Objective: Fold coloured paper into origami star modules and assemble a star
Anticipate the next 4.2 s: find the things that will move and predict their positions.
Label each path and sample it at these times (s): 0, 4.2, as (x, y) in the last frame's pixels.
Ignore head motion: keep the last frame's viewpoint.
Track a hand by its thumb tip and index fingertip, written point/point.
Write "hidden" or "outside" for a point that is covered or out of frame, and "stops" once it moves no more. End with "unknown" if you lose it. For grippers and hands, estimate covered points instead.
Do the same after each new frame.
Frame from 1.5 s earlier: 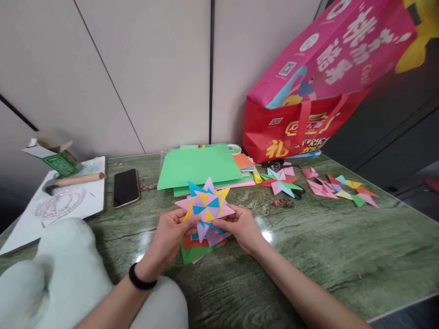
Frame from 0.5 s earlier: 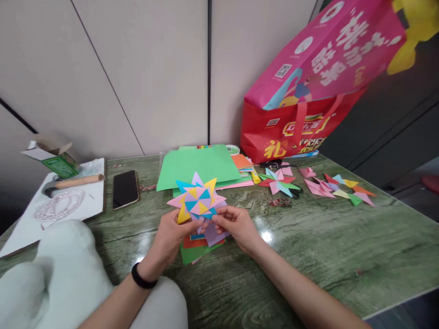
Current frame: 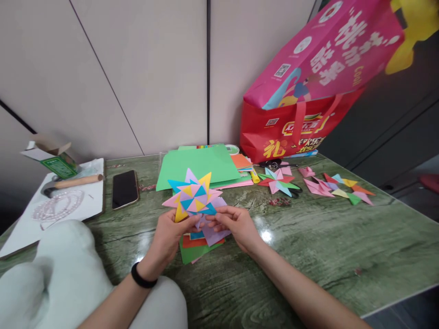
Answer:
left hand: (203, 217)/(197, 217) (191, 207)/(191, 205)

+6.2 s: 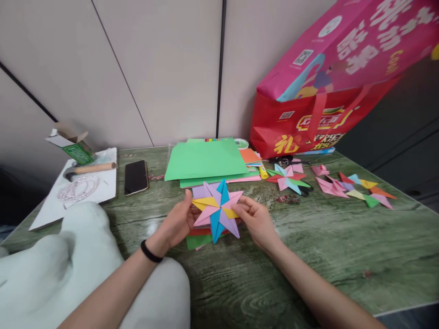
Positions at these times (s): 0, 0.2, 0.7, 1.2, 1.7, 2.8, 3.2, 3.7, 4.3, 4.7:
multicoloured eight-pointed origami star: (219, 208) (219, 209) (216, 218) (226, 204) (215, 212) (216, 209) (215, 210) (217, 214) (213, 222) (216, 212)
left hand: (194, 190)/(210, 198) (198, 198)/(214, 206) (214, 216)/(213, 218) (212, 209)/(216, 210) (213, 217)/(211, 210) (210, 210)/(204, 195) (212, 214)/(210, 210) (213, 216)/(210, 217) (214, 222)/(207, 223) (216, 222)/(211, 220)
right hand: (232, 205)/(229, 200) (230, 208)/(230, 198) (217, 227)/(225, 205) (234, 205)/(236, 201) (219, 223)/(220, 220) (228, 213)/(228, 210) (223, 219)/(222, 210) (224, 217)/(221, 213) (218, 229)/(216, 220) (223, 215)/(219, 211)

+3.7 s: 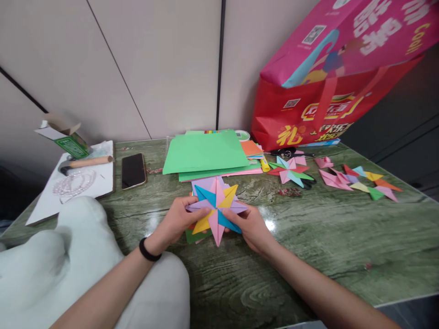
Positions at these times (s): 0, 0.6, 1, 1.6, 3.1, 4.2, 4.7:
multicoloured eight-pointed origami star: (217, 208) (213, 216) (216, 206) (213, 207) (217, 227) (217, 213) (215, 216)
left hand: (212, 210)/(210, 212) (214, 216)/(206, 217) (216, 216)/(211, 214) (217, 215)/(214, 221) (220, 231)/(213, 231) (215, 213)/(212, 220) (214, 216)/(209, 224)
right hand: (224, 211)/(220, 207) (218, 223)/(215, 214) (223, 210)/(218, 205) (224, 207)/(224, 206) (224, 209)/(227, 214) (223, 217)/(224, 200) (220, 218)/(224, 206)

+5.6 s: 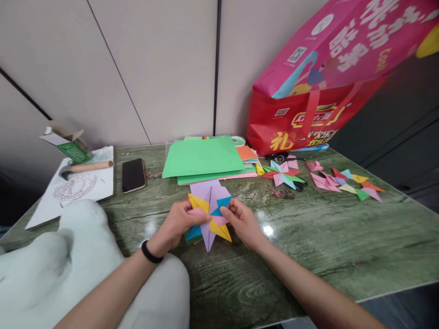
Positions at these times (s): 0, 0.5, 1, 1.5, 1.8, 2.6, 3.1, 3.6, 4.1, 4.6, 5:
multicoloured eight-pointed origami star: (209, 217) (213, 195) (220, 197) (218, 201) (218, 202) (220, 203) (217, 203) (219, 211) (218, 213) (217, 215) (213, 225)
left hand: (212, 217)/(208, 209) (211, 209)/(208, 210) (215, 212)/(211, 220) (212, 209)/(209, 216) (212, 209)/(209, 215) (218, 217)/(217, 221) (218, 213)/(219, 211) (219, 216)/(214, 224) (217, 217)/(210, 223) (216, 217)/(208, 220) (216, 221)/(214, 221)
right hand: (221, 208)/(227, 214) (226, 205)/(229, 207) (228, 203)/(228, 197) (221, 211)/(223, 208) (219, 212)/(223, 213) (216, 214)/(223, 218) (216, 217)/(222, 206) (233, 198)/(231, 201) (226, 208)/(228, 209) (220, 214)/(221, 209) (215, 241)/(212, 221)

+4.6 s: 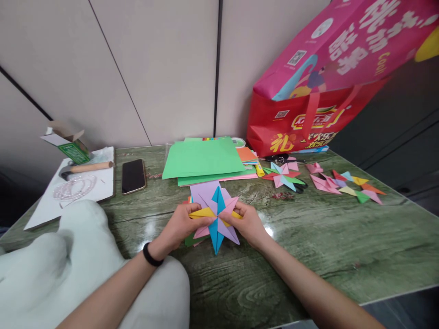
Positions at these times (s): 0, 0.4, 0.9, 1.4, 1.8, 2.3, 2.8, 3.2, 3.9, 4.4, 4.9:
multicoloured eight-pointed origami star: (217, 217) (213, 227) (218, 214) (215, 210) (240, 183) (251, 177) (263, 173) (234, 202) (213, 215) (287, 168) (305, 186)
left hand: (216, 218)/(208, 221) (216, 222)/(214, 223) (211, 219)/(216, 215) (202, 215)/(213, 214) (194, 200)/(197, 182) (207, 242)/(213, 210) (207, 239)/(212, 212) (211, 219)/(213, 201) (200, 202)/(199, 192) (203, 205)/(202, 199) (208, 240)/(212, 201)
right hand: (220, 215)/(222, 210) (215, 243)/(212, 223) (233, 198)/(228, 200) (245, 193)/(232, 188) (242, 192)/(243, 189) (254, 186)/(257, 183) (271, 181)/(273, 181) (254, 198)/(254, 204) (228, 209)/(230, 206) (285, 179)/(289, 185) (248, 190)/(251, 186)

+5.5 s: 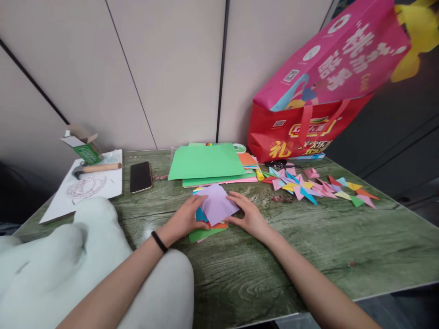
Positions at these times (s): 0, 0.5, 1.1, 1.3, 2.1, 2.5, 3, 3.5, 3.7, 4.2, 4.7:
lilac-topped stack of paper squares: (216, 205) (216, 206) (214, 204) (212, 204) (213, 202) (209, 199) (212, 201) (205, 195) (206, 193) (204, 190) (194, 183)
orange and green stack of paper squares: (206, 231) (206, 231) (206, 231) (206, 231) (206, 231) (206, 231) (206, 231) (206, 231) (206, 231) (208, 214) (234, 195)
left hand: (210, 229)/(212, 198) (211, 232)/(214, 202) (211, 226)/(214, 200) (210, 225)/(217, 202) (201, 209)/(214, 198) (201, 208)/(211, 193) (212, 217)/(213, 197) (199, 202)/(205, 190) (199, 198)/(203, 188) (199, 197)/(202, 189) (190, 188)/(194, 184)
right hand: (226, 219)/(225, 197) (225, 219)/(223, 198) (226, 215)/(225, 195) (225, 210)/(224, 196) (234, 198)/(233, 194) (240, 194)/(239, 195) (236, 194)/(231, 192) (234, 200)/(236, 195) (226, 200)/(229, 199) (218, 187)/(213, 196) (244, 190)/(239, 182)

